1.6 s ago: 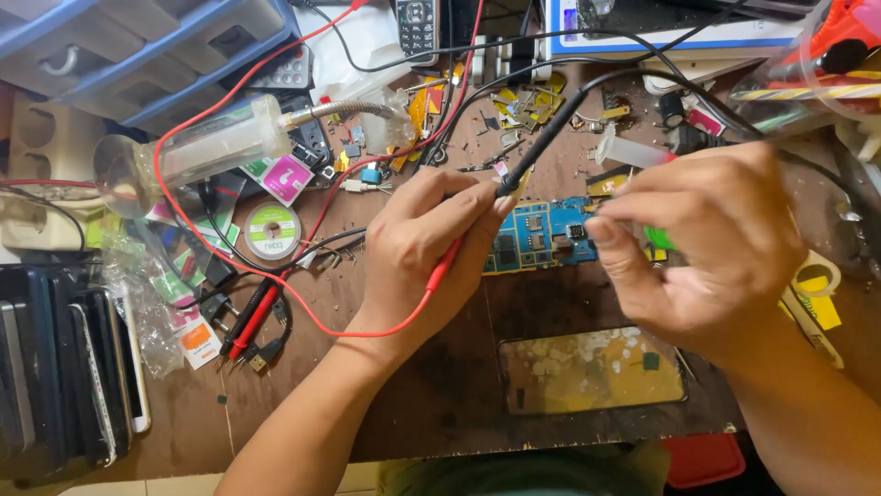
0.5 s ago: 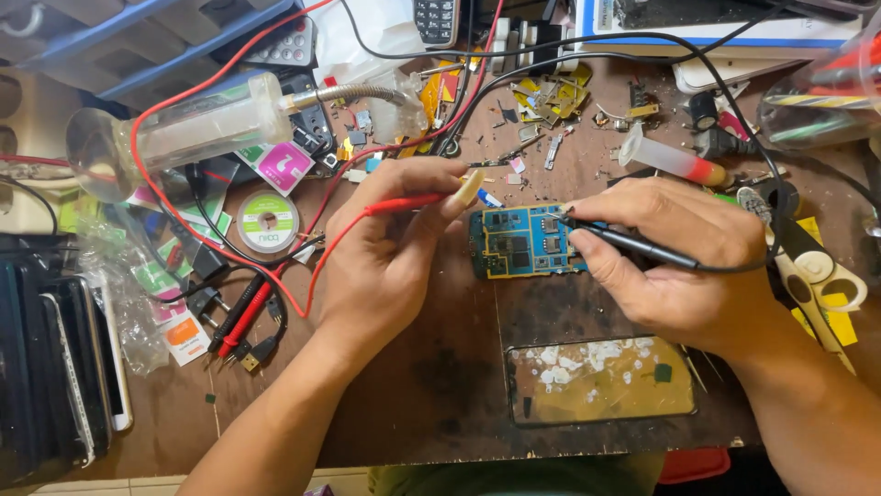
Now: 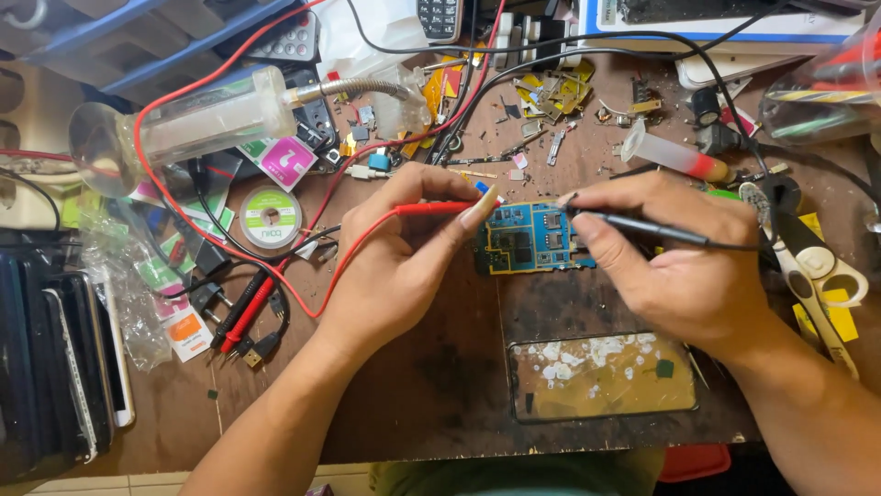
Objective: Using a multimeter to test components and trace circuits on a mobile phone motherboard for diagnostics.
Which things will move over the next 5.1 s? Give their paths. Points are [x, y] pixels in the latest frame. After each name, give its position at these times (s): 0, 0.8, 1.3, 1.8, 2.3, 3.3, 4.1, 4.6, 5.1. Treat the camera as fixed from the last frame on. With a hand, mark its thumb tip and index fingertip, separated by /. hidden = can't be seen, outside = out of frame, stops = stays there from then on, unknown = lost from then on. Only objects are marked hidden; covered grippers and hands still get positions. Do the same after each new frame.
red multimeter probe: [443, 208] [453, 222] [460, 225] stops
black multimeter probe: [643, 227] [617, 232] [604, 222] [601, 226] stops
left hand: [486, 206]/[475, 202] [480, 218]/[476, 218] [490, 220]/[482, 226] stops
right hand: [578, 218]/[574, 204] [565, 224]/[563, 210] [552, 222]/[555, 211] [545, 231]/[551, 217] stops

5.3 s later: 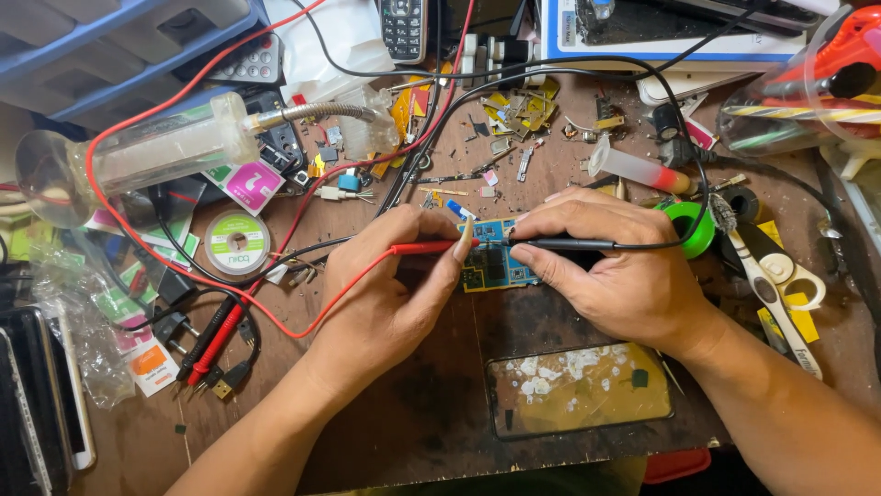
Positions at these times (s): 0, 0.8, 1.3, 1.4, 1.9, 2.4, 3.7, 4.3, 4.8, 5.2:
red multimeter probe: [435, 247] [433, 249] [433, 251] [434, 253] [432, 250] [435, 252] [449, 256] [456, 254] [443, 253] [449, 252]
black multimeter probe: [564, 244] [560, 245] [561, 243] [573, 242] [614, 230] [600, 228] [601, 227] [597, 227] [609, 226] [607, 226]
left hand: [465, 242]/[455, 248] [462, 241]/[455, 247] [462, 247]/[452, 253] [462, 247]/[455, 250] [463, 243]/[456, 243] [468, 241]/[458, 247] [480, 248]/[470, 248] [488, 248]/[477, 245] [476, 243]/[466, 243] [481, 243]/[471, 243]
right hand: [514, 250]/[516, 233] [509, 252]/[510, 232] [514, 253]/[511, 239] [521, 252]/[519, 234] [559, 235]/[563, 227] [543, 236]/[549, 224] [545, 233]/[549, 226] [544, 235]/[545, 224] [556, 232]/[555, 227] [556, 230]/[555, 224]

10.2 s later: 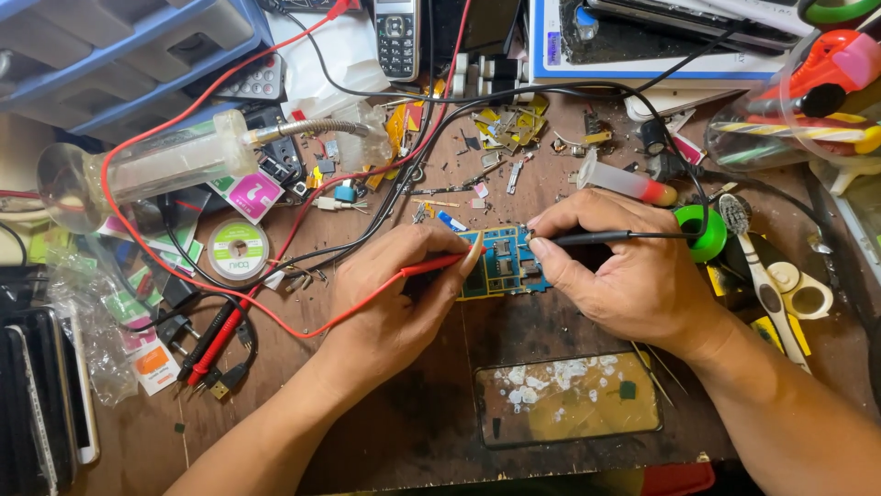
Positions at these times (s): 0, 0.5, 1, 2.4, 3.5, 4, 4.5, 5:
red multimeter probe: [442, 262] [440, 262] [440, 261] [441, 261] [440, 261] [440, 260] [431, 269] [450, 296]
left hand: [470, 257]/[461, 256] [470, 257]/[461, 256] [469, 255]/[463, 255] [470, 255]/[464, 255] [470, 257]/[461, 253] [467, 258]/[461, 252] [463, 261]/[457, 254] [478, 287]/[469, 290]

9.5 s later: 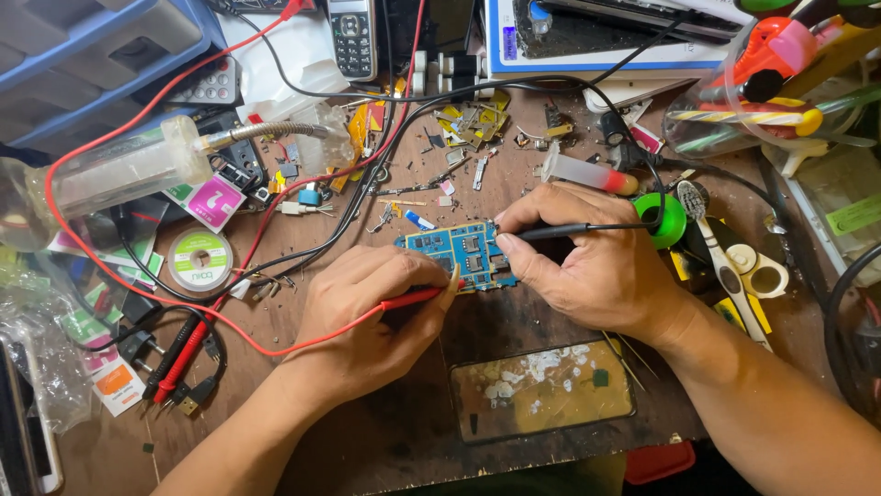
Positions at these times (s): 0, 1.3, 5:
red multimeter probe: [421, 295] [307, 260] [357, 289]
black multimeter probe: [545, 231] [563, 227] [476, 228]
left hand: [452, 286]/[437, 289] [326, 231]/[414, 307] [343, 251]/[301, 212]
right hand: [505, 238]/[507, 230] [507, 254]/[519, 247] [789, 356]/outside

